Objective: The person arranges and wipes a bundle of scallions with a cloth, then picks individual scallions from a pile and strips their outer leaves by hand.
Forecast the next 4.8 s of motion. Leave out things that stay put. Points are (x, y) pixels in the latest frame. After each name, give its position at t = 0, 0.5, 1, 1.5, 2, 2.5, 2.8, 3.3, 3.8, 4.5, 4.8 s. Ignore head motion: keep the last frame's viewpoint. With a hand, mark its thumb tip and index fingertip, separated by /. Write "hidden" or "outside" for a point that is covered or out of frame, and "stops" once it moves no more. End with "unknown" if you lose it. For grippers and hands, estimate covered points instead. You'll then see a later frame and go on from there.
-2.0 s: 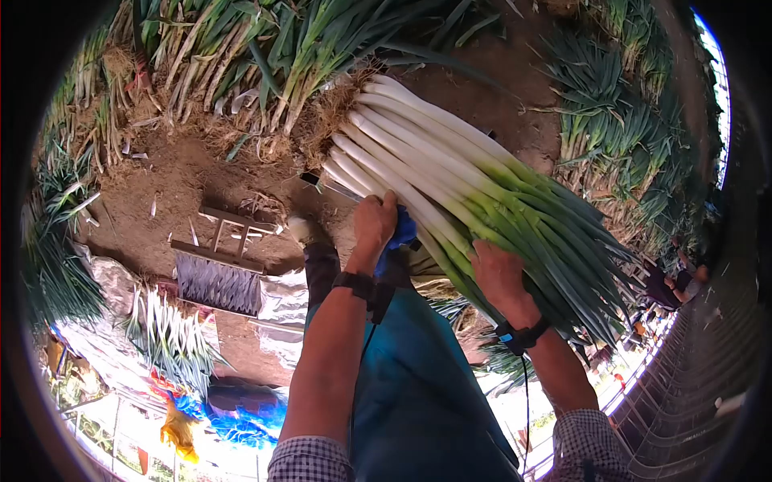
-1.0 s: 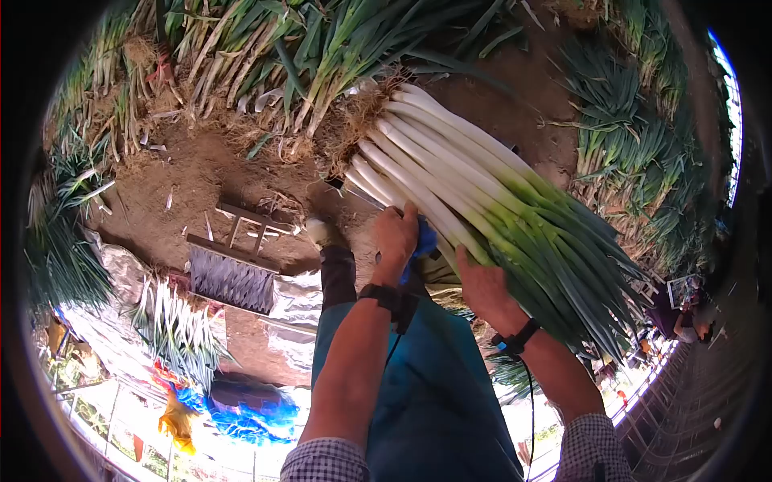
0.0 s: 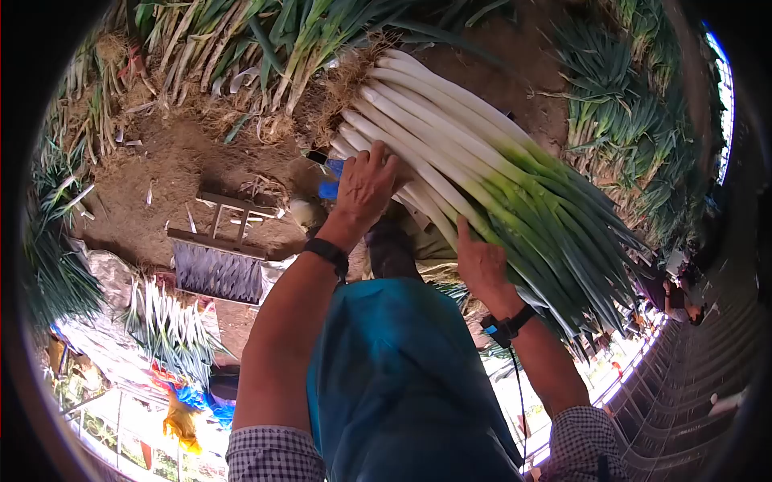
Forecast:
blue cloth: (330, 183) (329, 194) (331, 196) (336, 196) (323, 186) (324, 179) (324, 185) (367, 195) (367, 193) (371, 190) (370, 187)
left hand: (400, 182)/(392, 162) (389, 168)/(386, 160) (386, 163)/(383, 158) (387, 162)/(381, 154) (384, 167)/(382, 149) (386, 174)/(380, 143) (389, 175)/(379, 141) (377, 153)/(374, 136) (375, 156)/(374, 130) (377, 157)/(370, 131) (373, 156)/(368, 133)
right hand: (468, 249)/(466, 219) (468, 252)/(471, 221) (460, 235)/(463, 224) (463, 236)/(467, 231) (468, 243)/(477, 238) (467, 238)/(473, 233) (468, 251)/(475, 237) (474, 249)/(473, 233) (489, 256)/(491, 254) (465, 243)/(466, 226) (476, 248)/(479, 240)

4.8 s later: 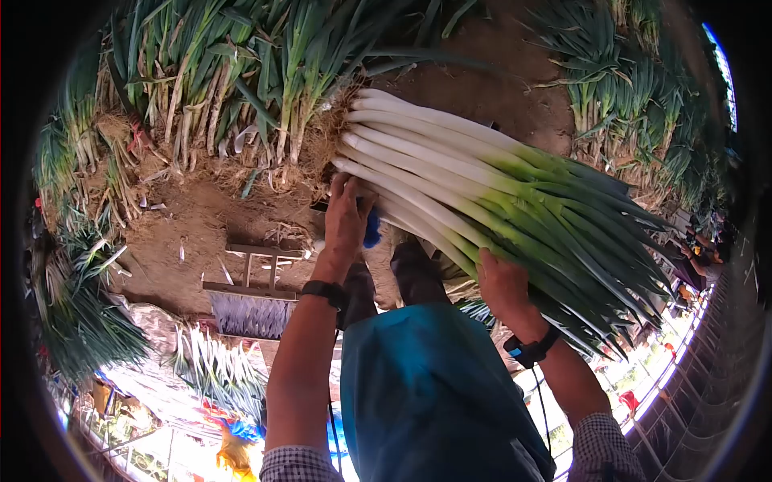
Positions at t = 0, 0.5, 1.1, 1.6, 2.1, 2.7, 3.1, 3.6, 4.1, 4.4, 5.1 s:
blue cloth: (370, 227) (375, 229) (398, 191) (397, 170) (430, 244) (487, 255) (492, 309) (518, 298) (514, 304) (515, 297) (504, 307)
left hand: (368, 197)/(358, 176) (373, 196)/(358, 174) (429, 171)/(413, 116) (434, 169)/(428, 112) (437, 209)/(423, 215) (469, 213)/(460, 234) (486, 256)/(480, 277) (502, 252)/(491, 273) (503, 253)/(481, 276) (502, 250)/(483, 268) (498, 258)/(476, 274)
right hand: (482, 268)/(484, 259) (496, 267)/(498, 267) (501, 181)/(528, 145) (496, 184)/(525, 148) (498, 181)/(524, 144) (495, 180)/(522, 143) (496, 179)/(521, 143) (495, 178)/(520, 144) (494, 179)/(519, 144) (494, 180)/(520, 146) (488, 184)/(491, 177)

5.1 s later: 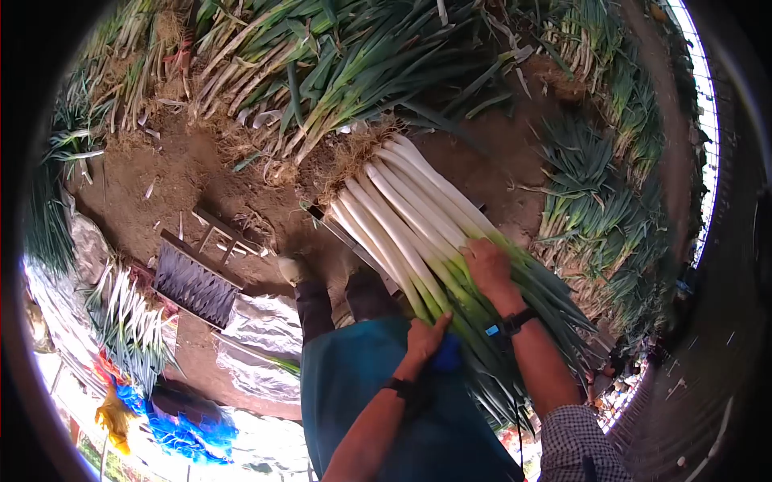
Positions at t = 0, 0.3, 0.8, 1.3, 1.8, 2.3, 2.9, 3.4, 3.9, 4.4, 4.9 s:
blue cloth: (445, 353) (442, 357) (452, 351) (413, 352) (331, 302) (181, 312) (161, 299) hidden hidden hidden hidden
long knife with red-wrapped handle: (187, 46) (187, 46) (187, 46) (187, 46) (187, 46) (187, 46) (187, 46) (187, 46) (187, 46) (187, 46) (175, 20)
left hand: (449, 313)/(422, 323) (453, 317)/(419, 327) (458, 312)/(419, 321) (407, 312)/(393, 317) (352, 312)/(334, 284) (191, 311)/(181, 305) (185, 321)/(192, 324) (132, 318)/(139, 322) (88, 155)/(95, 144) (103, 115)/(109, 106) (96, 121)/(102, 115)
right hand: (464, 251)/(468, 246) (478, 261)/(487, 262) (473, 269)/(482, 273) (469, 268)/(474, 263) (359, 273)/(341, 283) (294, 314)/(299, 318) (367, 142)/(367, 152) (276, 52)/(282, 62) (163, 95)/(168, 98) (179, 61)/(195, 56) (154, 47)/(165, 44)

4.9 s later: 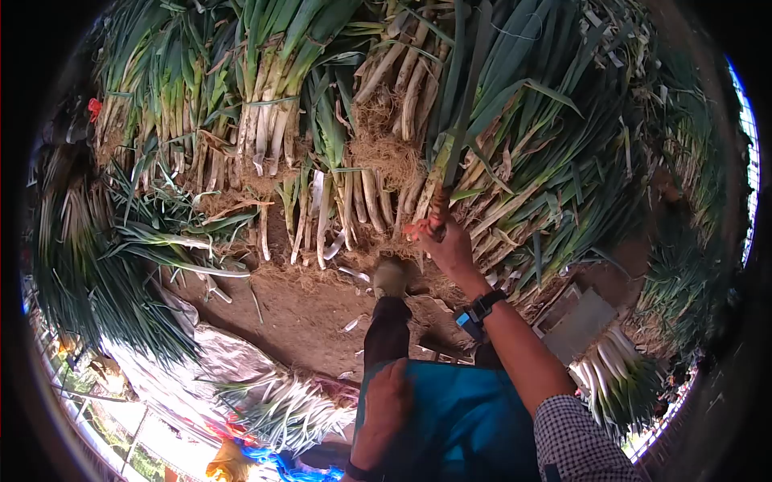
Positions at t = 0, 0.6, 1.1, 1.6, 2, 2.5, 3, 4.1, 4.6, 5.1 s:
long knife with red-wrapped handle: (445, 187) (406, 121) stops
large scallion with a withered leaf: hidden hidden (507, 166) (507, 166) (502, 174) (547, 221) (553, 244) (645, 261) (431, 249) (576, 214)
thick scallion with a bent leaf: (456, 133) (456, 133) (456, 133) (456, 133) (460, 150) (508, 180) (508, 217) (553, 235) (553, 235) hidden
scallion with a rootless white stem: hidden hidden hidden hidden hidden (571, 173) (571, 173) (571, 173) (571, 173) (539, 229)
left hand: (412, 378)/(404, 360) (415, 356)/(411, 343) (431, 305)/(421, 295) (422, 238)/(399, 221) (433, 241)/(424, 238) (498, 287)/(482, 276) (494, 305)/(495, 311) (537, 417)/(528, 417) (394, 419)/(376, 416) (466, 429)/(447, 422)
right hand: (418, 228)/(429, 220) (458, 199)/(460, 183) (538, 219)/(537, 201) (512, 235)/(510, 231) (477, 211)/(486, 212) (524, 301)/(516, 293) (543, 320)/(534, 317) (538, 394)/(533, 387) (543, 234)/(553, 223) (513, 294)/(515, 279)

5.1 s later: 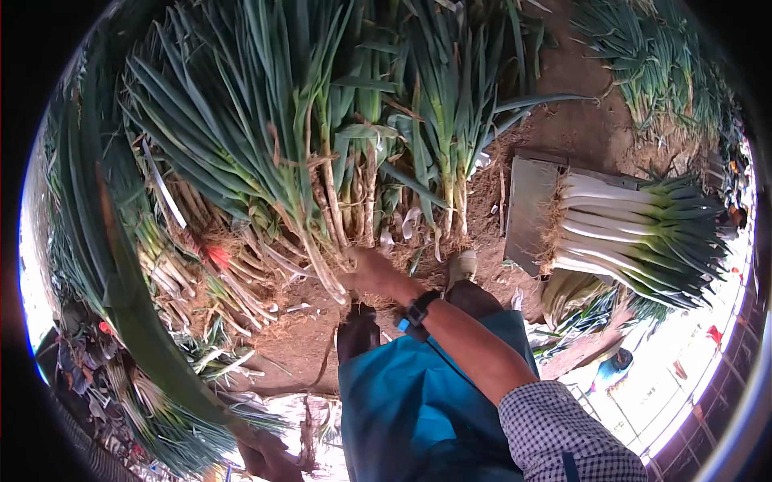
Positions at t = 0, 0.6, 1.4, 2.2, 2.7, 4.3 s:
large scallion with a withered leaf: (130, 307) (214, 243) (163, 248) (222, 151) (299, 222) (386, 210)
scallion with a rootless white stem: (292, 207) (296, 190) (296, 190) (296, 190) hidden hidden
small bunch of unpeeled scallions: (456, 157) (450, 155) (324, 173) (154, 254) stops
left hand: (253, 431)/(253, 425) (289, 389)/(279, 382) (266, 419)/(256, 406) (276, 445)/(281, 421) (337, 365)/(339, 368) outside/(262, 463)
right hand: (344, 270)/(355, 245) (436, 190)/(444, 188) (316, 259)/(338, 234) (407, 250)/(403, 247) (419, 181)/(422, 181) (496, 226)/(475, 208)

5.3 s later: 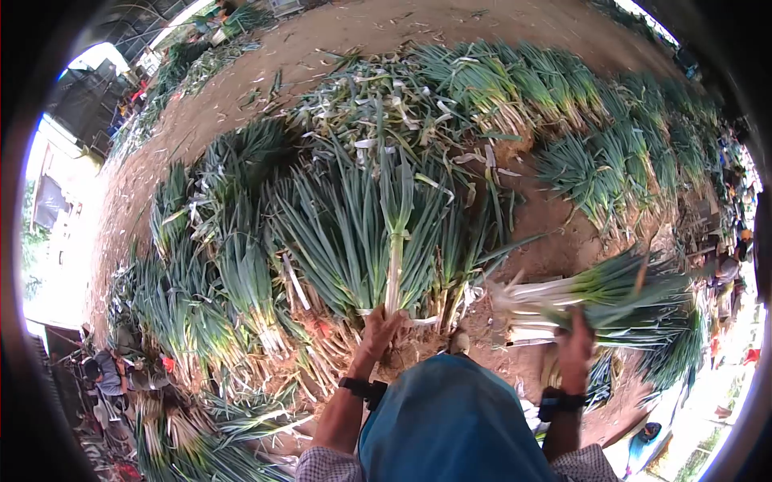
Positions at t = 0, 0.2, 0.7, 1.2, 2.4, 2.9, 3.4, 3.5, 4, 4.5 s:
large scallion with a withered leaf: (397, 231) (377, 230) (411, 238) (445, 274) (461, 268) (458, 273) (473, 290) (477, 289) (474, 289) (486, 292)
left hand: (400, 311)/(394, 318) (367, 317)/(373, 333) (370, 358)/(378, 345) (428, 308)/(421, 295) (422, 297)/(418, 290) (423, 306)/(425, 299) (422, 305)/(431, 310) (435, 306)/(442, 305) (451, 326)/(444, 319) (422, 324)/(424, 327)
right hand: (563, 317)/(564, 312) (562, 351)/(567, 348) (465, 219)/(453, 214) (435, 271)/(439, 249) (454, 286)/(441, 273) (447, 298)/(435, 281) (473, 300)/(460, 286) (473, 299)/(464, 288) (479, 293)/(469, 284) (488, 283)/(484, 282)

